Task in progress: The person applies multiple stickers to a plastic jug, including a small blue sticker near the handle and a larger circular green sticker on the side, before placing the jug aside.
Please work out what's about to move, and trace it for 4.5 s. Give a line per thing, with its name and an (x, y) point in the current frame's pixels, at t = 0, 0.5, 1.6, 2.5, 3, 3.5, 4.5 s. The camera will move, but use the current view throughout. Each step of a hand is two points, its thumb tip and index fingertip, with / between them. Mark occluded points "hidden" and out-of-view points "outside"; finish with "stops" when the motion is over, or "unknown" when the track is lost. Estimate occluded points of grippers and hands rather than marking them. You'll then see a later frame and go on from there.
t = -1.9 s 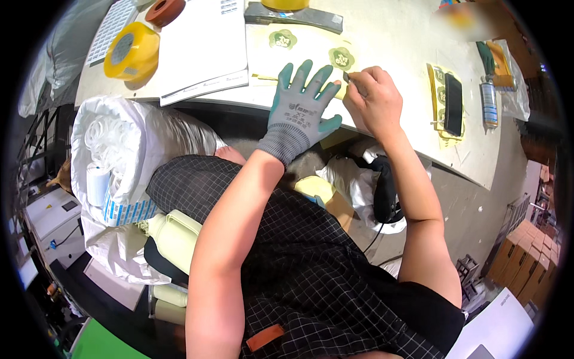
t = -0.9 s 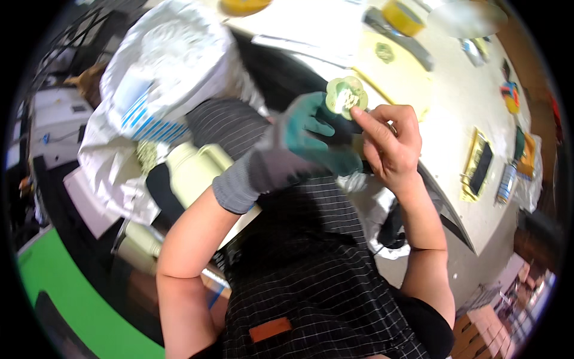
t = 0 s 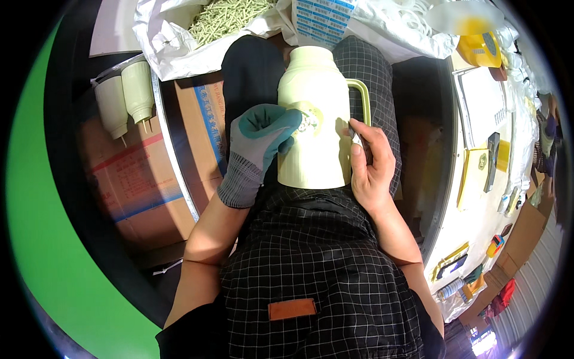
pale green plastic jug: (314, 124) (313, 124) (533, 155) stops
pale green plastic jug: (137, 90) (137, 90) (137, 90) (130, 98) (276, 151) (293, 124) (260, 76)
small wrapped-handle knife: (355, 138) (335, 168) (484, 165) stops
left hand: (292, 119)/(289, 115) (285, 123)/(262, 132) (218, 107)/(207, 101) (135, 122)/(143, 123) (251, 171)/(264, 158) (311, 162)/(307, 133) (296, 116)/(239, 56)
right hand: (349, 143)/(352, 124) (321, 184)/(326, 145) (472, 153)/(490, 160) (383, 134)/(388, 109) (280, 189)/(260, 162) (290, 137)/(297, 93) (390, 7)/(380, 0)

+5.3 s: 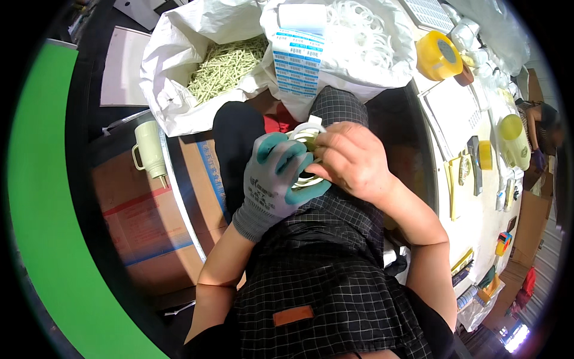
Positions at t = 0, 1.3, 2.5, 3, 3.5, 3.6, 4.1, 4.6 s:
pale green plastic jug: (307, 154) (320, 180) (307, 156) (297, 160) (325, 171) (328, 181) (312, 171) (308, 150)
small blue label sticker: hidden hidden (244, 78) (256, 147) hidden hidden hidden hidden
small wrapped-handle knife: (465, 169) (465, 169) (465, 169) (465, 169) (465, 169) (465, 169) (464, 165) (465, 154)
left hand: (320, 178)/(308, 153) (331, 217)/(330, 189) (243, 91)/(238, 87) (249, 149)/(248, 149) (251, 181)/(255, 168) (267, 195)/(270, 190) (305, 167)/(309, 140) (430, 168)/(444, 142)
right hand: (312, 171)/(320, 150) (353, 234)/(377, 188) (334, 220)/(355, 173) (325, 216)/(338, 183) (378, 195)/(384, 130) (351, 158)/(361, 120) (453, 160)/(461, 154) (463, 140)/(467, 133)

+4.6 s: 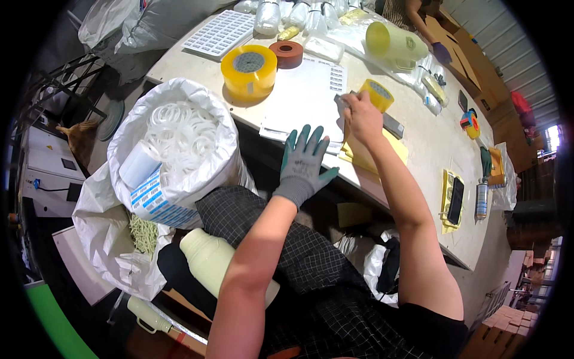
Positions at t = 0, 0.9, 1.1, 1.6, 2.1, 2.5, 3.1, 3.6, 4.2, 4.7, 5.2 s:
pale green plastic jug: (218, 265) (218, 265) (218, 265) (229, 272) (228, 271) (229, 273) (229, 291) (226, 272) stops
round green flower sticker: hidden hidden (367, 131) (367, 131) (367, 131) (367, 131) (367, 131) (367, 131) (367, 131) (377, 126) (216, 266)
small wrapped-handle knife: (350, 127) (329, 112) (283, 180) (241, 271) (244, 271) (250, 255) (253, 294) (380, 158) (373, 151) (332, 192) (265, 253)
left hand: (334, 169)/(327, 135) (339, 185)/(324, 157) (335, 268)/(321, 248) (254, 291)/(239, 288) (253, 291)/(234, 288) (247, 288)/(226, 280) (182, 259)/(182, 246) (292, 216)/(282, 186) (357, 194)/(361, 165) (368, 204)/(359, 168) (221, 271)/(214, 271)
right hand: (345, 108)/(343, 98) (331, 118)/(321, 99) (293, 186)/(274, 168) (252, 272)/(225, 272) (253, 274)/(224, 271) (263, 255)/(236, 246) (256, 295)/(244, 277) (378, 159)/(380, 151) (374, 157)/(372, 148) (384, 158)/(381, 138) (285, 248)/(260, 243)

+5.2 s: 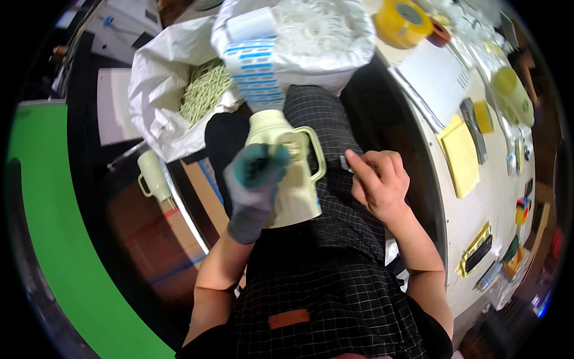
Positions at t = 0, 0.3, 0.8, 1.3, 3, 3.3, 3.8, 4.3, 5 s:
pale green plastic jug: (283, 171) (278, 172) (279, 173) (366, 129) (511, 230) stops
round green flower sticker: (291, 146) (261, 175) (263, 174) hidden hidden hidden hidden hidden hidden
yellow sticker backing sheet: (459, 156) (459, 156) (459, 156) (459, 156) (455, 152) (454, 153) (378, 164) hidden hidden
small wrapped-handle knife: (346, 163) (317, 177) (290, 198) hidden (450, 169) (455, 170) (388, 167) hidden hidden
left hand: (286, 157)/(279, 154) (258, 175)/(258, 180) (269, 174)/(256, 180) (230, 180)/(226, 192) (224, 176)/(220, 183) (225, 176)/(222, 184) (220, 176)/(218, 185) (222, 179)/(220, 190) (225, 176)/(224, 177)
right hand: (359, 174)/(348, 152) (314, 182)/(305, 161) (292, 206)/(277, 183) (410, 159)/(427, 136) (448, 171)/(453, 169) (452, 173)/(457, 168) (384, 168)/(386, 163) (390, 165)/(390, 164) (397, 138)/(413, 122)

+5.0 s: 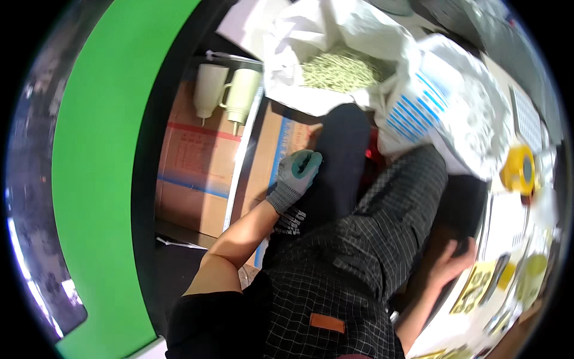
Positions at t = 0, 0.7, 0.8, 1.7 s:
pale green plastic jug: (241, 94) (235, 107) (232, 105) (368, 221)
left hand: (315, 160)/(312, 158) (211, 115)/(216, 119) (219, 110)/(221, 113) (351, 199)/(364, 180)
right hand: (454, 240)/(473, 238) (401, 215)/(416, 201) (398, 214)/(413, 200) (388, 220)/(350, 212)

